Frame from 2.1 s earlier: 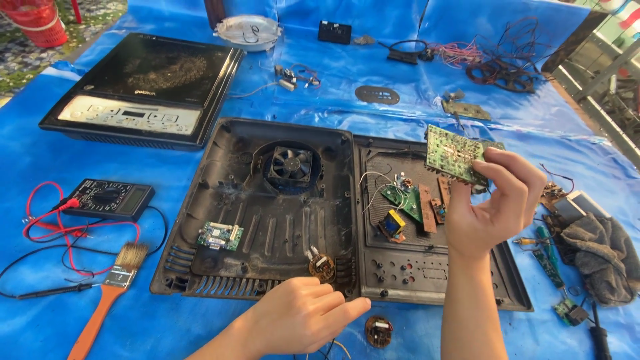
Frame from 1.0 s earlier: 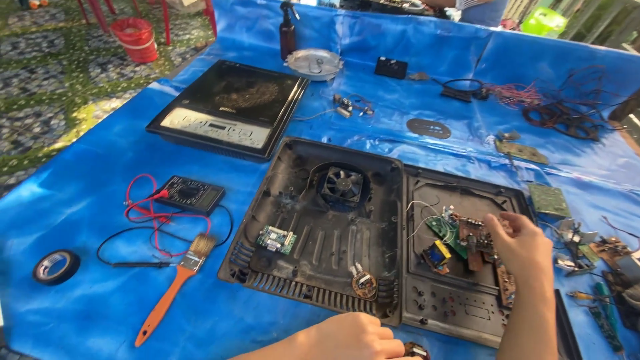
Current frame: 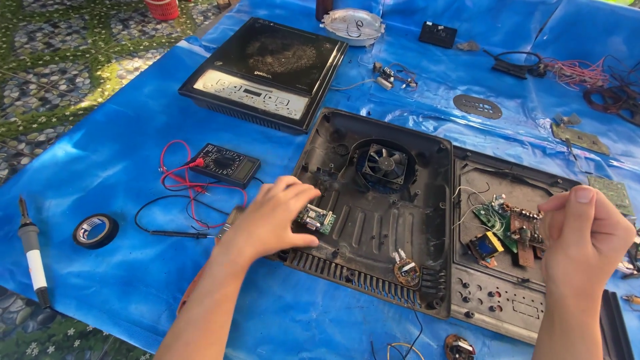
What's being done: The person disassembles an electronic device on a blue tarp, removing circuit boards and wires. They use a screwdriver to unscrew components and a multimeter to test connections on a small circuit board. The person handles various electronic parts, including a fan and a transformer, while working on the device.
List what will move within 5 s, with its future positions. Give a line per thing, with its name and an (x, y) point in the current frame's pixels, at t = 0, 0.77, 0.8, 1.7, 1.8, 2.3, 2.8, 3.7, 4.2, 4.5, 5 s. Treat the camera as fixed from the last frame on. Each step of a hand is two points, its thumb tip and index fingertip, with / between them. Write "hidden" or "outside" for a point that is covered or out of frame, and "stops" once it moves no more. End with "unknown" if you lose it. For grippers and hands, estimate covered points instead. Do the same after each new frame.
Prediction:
left hand: (315, 244)/(319, 192) (315, 232)/(319, 200) (315, 232)/(318, 198) (315, 240)/(323, 216) (313, 243)/(325, 222) (305, 229)/(318, 209) (302, 225)/(313, 204) (307, 228)/(316, 207) (306, 229)/(316, 209) (308, 230)/(318, 209) (313, 233)/(324, 217)
right hand: (583, 187)/(544, 216) (480, 270)/(468, 275) (481, 269)/(470, 275) (445, 252)/(445, 251) (442, 253)/(443, 251) (506, 251)/(500, 253) outside outside outside outside outside

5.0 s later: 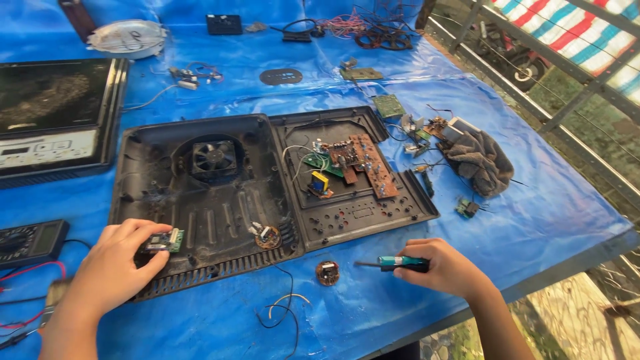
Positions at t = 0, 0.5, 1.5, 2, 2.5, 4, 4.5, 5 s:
small green rectangular circuit board: (163, 241) (174, 236) (168, 234) (165, 233) (165, 232) (169, 234) (166, 233) (173, 232)
teal tester screwdriver: (396, 262) (392, 255) (240, 252) (165, 156) (121, 194) (113, 208) (110, 210) (117, 211)
black-handled screwdriver: (414, 266) (377, 243) hidden hidden hidden hidden hidden hidden
left hand: (164, 252)/(173, 231) (196, 238)/(184, 219) (162, 213)/(133, 178) (170, 245)/(144, 210) (168, 253)/(142, 198) (172, 261)/(151, 233) (170, 264)/(153, 227) (170, 258)/(154, 229)
right hand: (395, 274)/(398, 273) (379, 249)/(393, 259) (211, 238)/(203, 232) (148, 153)/(150, 151) (118, 198)/(114, 175) (98, 222)/(109, 214) (108, 214)/(88, 179) (103, 214)/(118, 200)

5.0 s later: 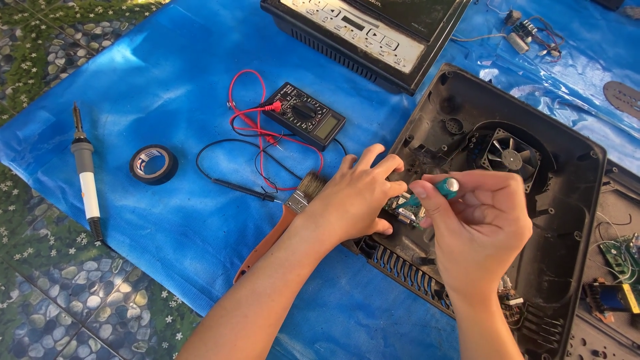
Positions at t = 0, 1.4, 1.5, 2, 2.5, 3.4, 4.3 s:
small green rectangular circuit board: (406, 209) (418, 220) (418, 220) (418, 220) (418, 220) (432, 219) (414, 212)
teal tester screwdriver: (435, 192) (436, 180) (447, 182) (454, 181) (444, 180) (458, 189) hidden
left hand: (386, 232)/(396, 194) (431, 200)/(411, 188) (433, 209)/(415, 192) (430, 206)/(425, 199) (414, 202)/(403, 211) (426, 222)/(420, 203) (388, 211)/(390, 214)
right hand: (419, 182)/(452, 185) (413, 193)/(442, 162) (428, 181)/(442, 171) (429, 180)/(444, 162) (431, 187)/(444, 159) (465, 179)/(471, 166) (478, 183)/(463, 173)

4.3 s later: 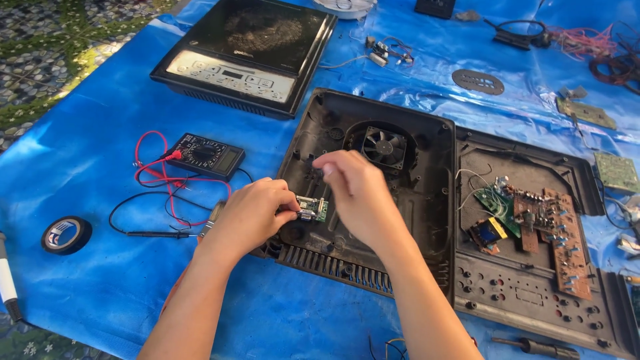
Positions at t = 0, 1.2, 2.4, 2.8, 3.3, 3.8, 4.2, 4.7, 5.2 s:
small green rectangular circuit board: (310, 209) (308, 209) (309, 208) (308, 209) (314, 208) (311, 209) (315, 201) (314, 191) (320, 182)
left hand: (290, 215)/(291, 217) (292, 215)/(288, 215) (287, 180)/(292, 185) (288, 183)/(285, 193) (285, 198)/(284, 201) (287, 189)/(290, 192) (289, 189)/(289, 197) (289, 178)/(288, 190) (269, 175)/(266, 181)
right hand: (327, 169)/(318, 165) (308, 223)/(309, 199) (311, 228)/(317, 199) (306, 223)/(307, 198) (309, 222)/(307, 197) (307, 225)/(309, 197) (321, 191)/(324, 213) (320, 185)/(329, 166) (292, 188)/(288, 182)

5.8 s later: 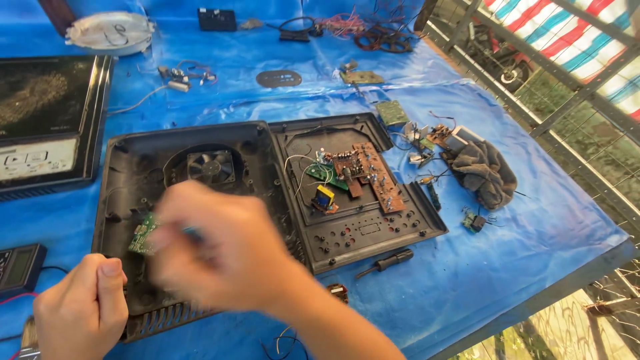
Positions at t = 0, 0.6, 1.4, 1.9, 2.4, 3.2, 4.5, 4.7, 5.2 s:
small green rectangular circuit board: (146, 234) (146, 234) (146, 234) (146, 234) (146, 234) (135, 221) (266, 299) (265, 302) (213, 271)
teal tester screwdriver: (193, 235) (280, 252) (334, 262) (338, 257) (300, 292) outside (333, 303) stops
left hand: (105, 262)/(116, 282) (134, 259)/(139, 278) outside unknown
right hand: (168, 241)/(166, 242) (491, 178)/(488, 188) (317, 237)/(321, 241) (323, 234)/(326, 241) (342, 234)/(327, 244) (241, 358)/(231, 343) (286, 330)/(282, 259) (281, 327)/(277, 265) (282, 293)/(281, 242)

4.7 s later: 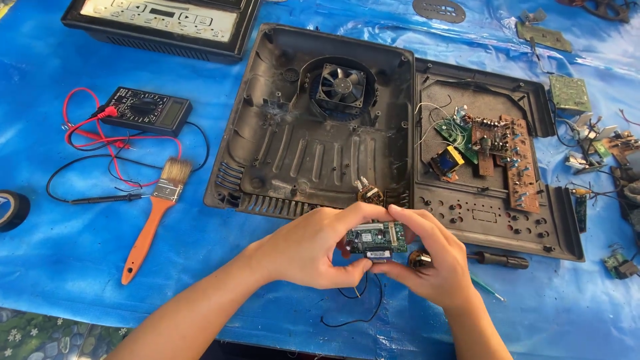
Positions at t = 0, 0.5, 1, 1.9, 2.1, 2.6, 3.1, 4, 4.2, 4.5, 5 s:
small green rectangular circuit board: (376, 239) (342, 188) (289, 151) stops
round brown circuit board with metal prongs: (371, 196) (371, 196) (378, 199) (387, 211) (386, 214) (380, 199) (377, 204) (380, 215) (383, 213) (382, 217) (384, 218)
left hand: (365, 266)/(394, 218) (338, 210)/(343, 175) (291, 162)/(278, 144) (382, 235)/(383, 181) (380, 228)/(376, 179) (372, 217)/(374, 169) (365, 207)/(356, 196) (363, 206)/(365, 198) (366, 213)/(366, 206) stops
right hand: (375, 268)/(394, 210) (395, 238)/(410, 189) (371, 206)/(376, 192) (408, 204)/(386, 187) (406, 205)/(381, 190) (375, 208)/(387, 183) (380, 214)/(381, 189) (383, 218)/(379, 199) (389, 213)/(383, 194) (393, 221)/(382, 201) (394, 222)/(385, 204)

